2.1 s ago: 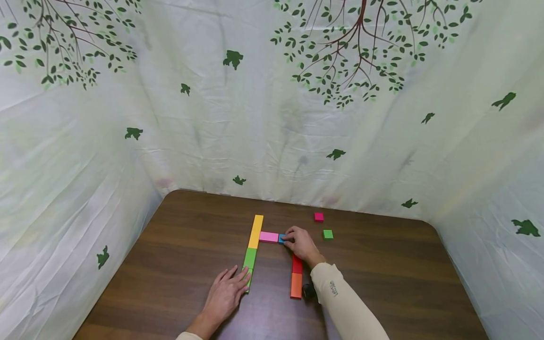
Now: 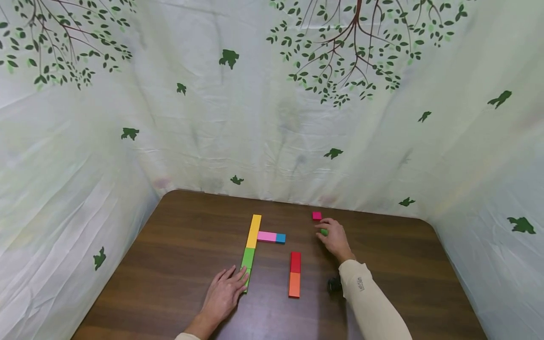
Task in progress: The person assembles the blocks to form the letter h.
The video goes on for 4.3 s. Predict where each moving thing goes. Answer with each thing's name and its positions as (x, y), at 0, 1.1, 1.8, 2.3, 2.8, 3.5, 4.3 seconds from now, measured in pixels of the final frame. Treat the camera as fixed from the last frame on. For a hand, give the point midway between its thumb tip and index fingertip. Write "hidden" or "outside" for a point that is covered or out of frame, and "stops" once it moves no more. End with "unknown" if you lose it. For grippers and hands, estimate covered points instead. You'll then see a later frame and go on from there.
small green square block: (325, 232) (318, 239) (309, 241) (304, 240) (299, 239) (290, 240) (290, 239)
right hand: (308, 231) (309, 238) (299, 241) (295, 240) (290, 241) (282, 241) (281, 241)

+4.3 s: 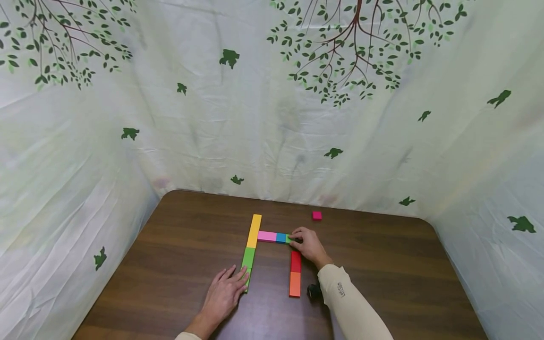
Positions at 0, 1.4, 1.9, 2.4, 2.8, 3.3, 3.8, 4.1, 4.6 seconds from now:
small magenta square block: (317, 215) (316, 217) (315, 225) (311, 235) (306, 240) (303, 241) stops
right hand: (281, 240) (305, 219) (304, 226) (300, 235) (298, 242) (296, 243) stops

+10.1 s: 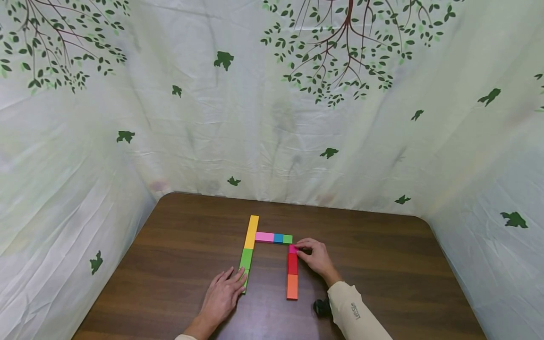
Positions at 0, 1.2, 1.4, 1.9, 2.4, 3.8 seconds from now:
right hand: (288, 249) (282, 269) (282, 271) unknown

